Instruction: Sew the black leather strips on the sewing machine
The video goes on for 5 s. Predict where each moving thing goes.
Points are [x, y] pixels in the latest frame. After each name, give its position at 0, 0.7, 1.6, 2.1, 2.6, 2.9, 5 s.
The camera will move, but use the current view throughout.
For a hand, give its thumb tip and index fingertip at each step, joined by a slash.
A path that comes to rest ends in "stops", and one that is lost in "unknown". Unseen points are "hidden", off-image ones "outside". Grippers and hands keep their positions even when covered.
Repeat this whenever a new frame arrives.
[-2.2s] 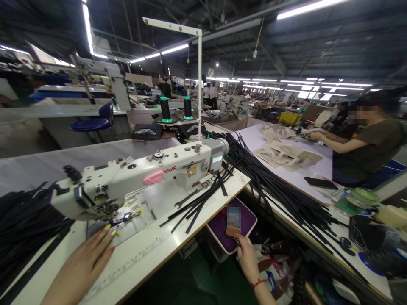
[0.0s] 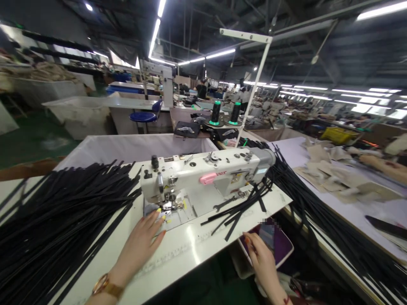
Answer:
black leather strip: hidden [259, 193] [265, 205] [265, 227] outside [166, 254] [166, 238]
small thread snips: [248, 241] [252, 205] [265, 222] [269, 231] outside [175, 247] [173, 234]
left hand: [163, 232]/[164, 219] [157, 236]/[159, 225] outside/[166, 287] outside/[179, 293] [147, 288]/[153, 270] [145, 244]/[152, 230] [157, 226]/[163, 213]
right hand: [250, 243]/[244, 236] [257, 210]/[252, 208] [269, 224]/[261, 217] [272, 235]/[263, 230] outside [164, 253]/[167, 234] [166, 237]/[163, 228]

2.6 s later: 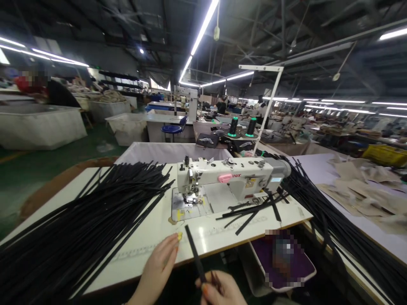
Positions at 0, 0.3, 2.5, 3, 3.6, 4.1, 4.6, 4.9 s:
black leather strip: [198, 264] [190, 229] [189, 222] [187, 215] [186, 207] [180, 196] stops
small thread snips: [215, 282] [197, 226] [195, 218] [192, 215] [187, 212] [181, 200] stops
left hand: [176, 249]/[181, 239] [174, 222]/[179, 213] [182, 212]/[186, 203] unknown
right hand: [200, 271]/[193, 273] [189, 226]/[191, 216] [190, 218]/[188, 213] unknown

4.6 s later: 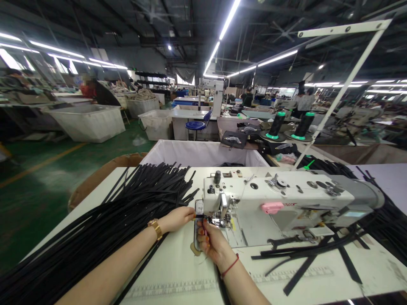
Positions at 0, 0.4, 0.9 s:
black leather strip: [202, 217] [203, 218] [191, 216]
right hand: [203, 218]/[200, 224] [204, 221]/[201, 226] [204, 229]/[199, 234]

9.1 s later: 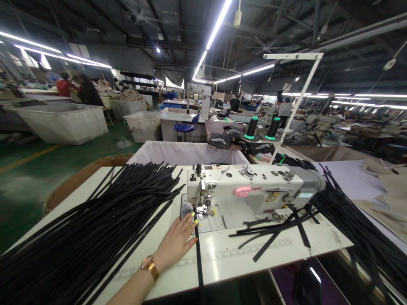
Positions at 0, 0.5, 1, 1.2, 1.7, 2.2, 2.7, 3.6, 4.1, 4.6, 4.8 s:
black leather strip: [198, 254] [198, 254] [197, 253] [197, 247] [196, 231] [194, 216] [193, 213] hidden hidden [191, 209] [190, 210]
small thread snips: hidden hidden [215, 275] [218, 247] [215, 247] stops
left hand: [195, 239]/[198, 222] [195, 238]/[198, 222] [195, 238]/[198, 222] [195, 238]/[198, 222] [195, 238]/[198, 222] [195, 237]/[198, 221] [194, 236]/[197, 221] [188, 203]/[193, 202] unknown

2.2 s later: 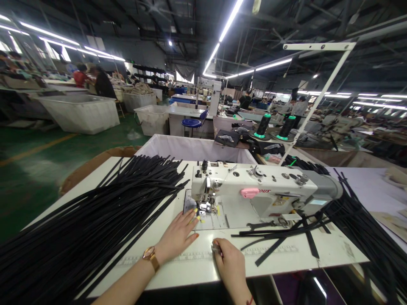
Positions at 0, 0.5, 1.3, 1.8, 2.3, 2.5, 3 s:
black leather strip: [197, 213] [197, 210] hidden hidden [194, 205] [193, 206] [176, 203]
left hand: [197, 234]/[201, 218] [196, 233]/[200, 218] [192, 199]/[197, 199] unknown

